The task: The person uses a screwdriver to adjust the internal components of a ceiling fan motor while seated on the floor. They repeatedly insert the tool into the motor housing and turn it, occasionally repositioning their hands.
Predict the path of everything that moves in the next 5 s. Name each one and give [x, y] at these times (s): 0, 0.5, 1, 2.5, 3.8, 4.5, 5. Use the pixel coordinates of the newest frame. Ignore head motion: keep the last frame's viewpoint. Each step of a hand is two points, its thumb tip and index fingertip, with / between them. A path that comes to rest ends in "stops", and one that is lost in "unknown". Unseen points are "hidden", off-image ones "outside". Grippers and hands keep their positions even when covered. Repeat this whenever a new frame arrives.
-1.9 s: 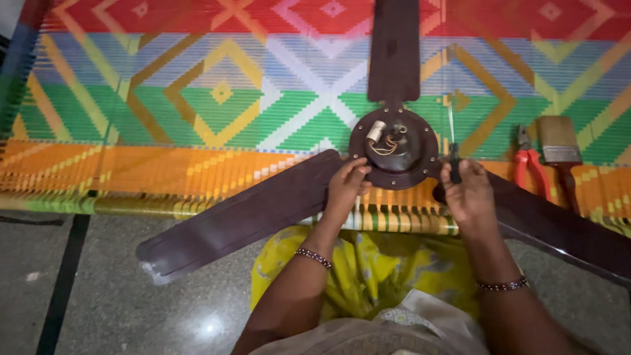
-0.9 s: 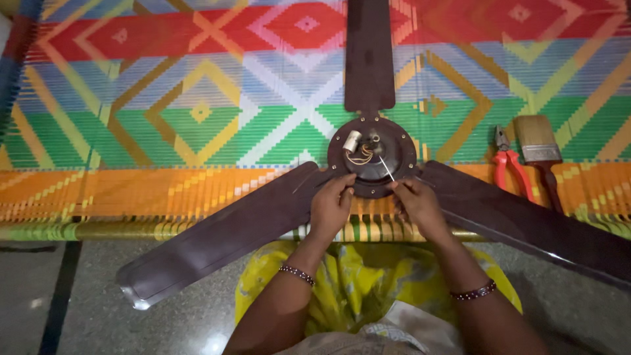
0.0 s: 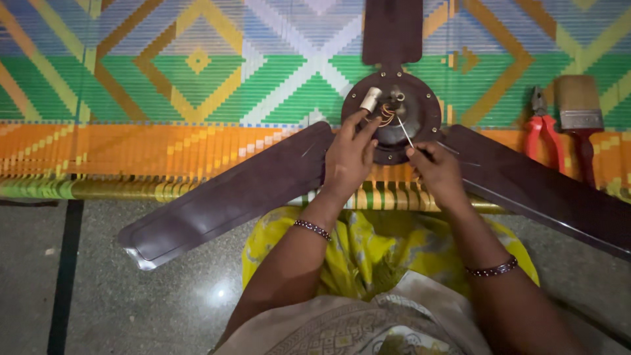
left hand: [374, 142]/[378, 118] [375, 150]/[382, 122] [375, 152]/[385, 123] [384, 119]/[386, 110] [384, 117]/[387, 105] [390, 112]/[389, 106] [388, 112]/[388, 107]

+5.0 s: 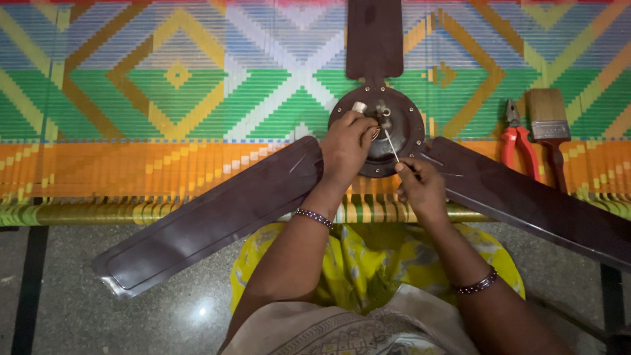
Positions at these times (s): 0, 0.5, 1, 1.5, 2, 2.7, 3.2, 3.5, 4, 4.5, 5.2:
screwdriver with black handle: [397, 160] [398, 160] [400, 161] [398, 159] [397, 158] [399, 154] [400, 154] [399, 155] [398, 162] [412, 154] [401, 162]
right hand: [398, 166]/[399, 162] [397, 166]/[401, 161] [397, 165]/[400, 158] [398, 169]/[400, 156] [397, 167]/[398, 160] [401, 171]/[403, 156] [404, 169]/[404, 153] [404, 174]/[402, 157] [400, 175]/[405, 159] [411, 170]/[418, 156] [401, 180]/[409, 161]

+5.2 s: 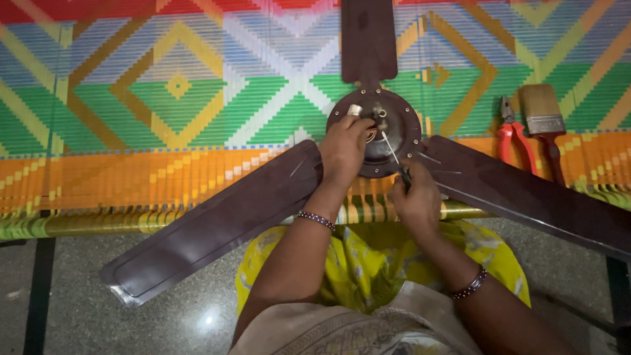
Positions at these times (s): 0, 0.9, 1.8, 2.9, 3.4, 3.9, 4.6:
right hand: [399, 180]/[405, 160] [398, 175]/[402, 162] [402, 173]/[397, 164] [396, 174]/[397, 162] [401, 175]/[403, 156] [398, 171]/[401, 156] [412, 165]/[425, 145]

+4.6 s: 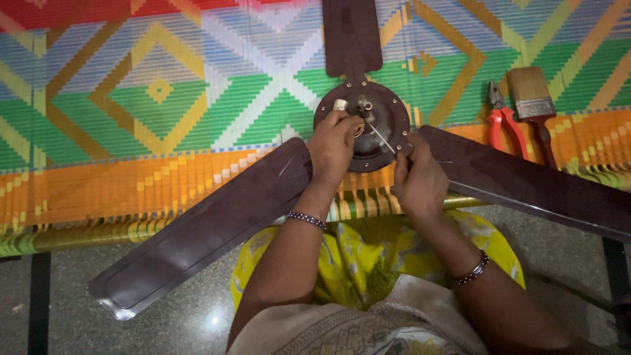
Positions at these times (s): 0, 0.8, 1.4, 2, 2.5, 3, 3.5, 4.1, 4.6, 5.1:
screwdriver with black handle: [393, 152] [389, 152] [395, 143] [403, 138] [407, 139] [405, 140] [397, 144] [399, 146] [397, 146] [396, 150]
left hand: [355, 127]/[360, 120] [355, 127]/[359, 121] [353, 130]/[354, 118] [354, 128]/[354, 123] [348, 130]/[353, 124] [351, 125]/[350, 121] [352, 127]/[350, 127] [351, 125]/[349, 113] [356, 127]/[353, 118] [362, 126]/[355, 127]
right hand: [400, 156]/[411, 136] [390, 161]/[393, 139] [397, 152]/[406, 140] [405, 149]/[407, 139] [411, 151]/[408, 139] [410, 151]/[408, 139] [406, 152]/[400, 146] [406, 152]/[401, 150] stops

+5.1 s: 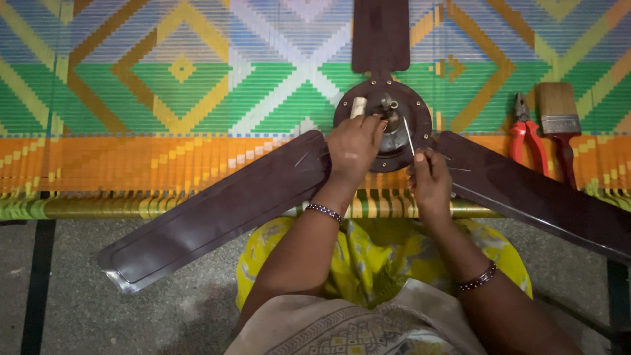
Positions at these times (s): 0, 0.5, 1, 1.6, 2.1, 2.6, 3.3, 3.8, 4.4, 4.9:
right hand: [418, 154]/[416, 154] [408, 161]/[413, 155] stops

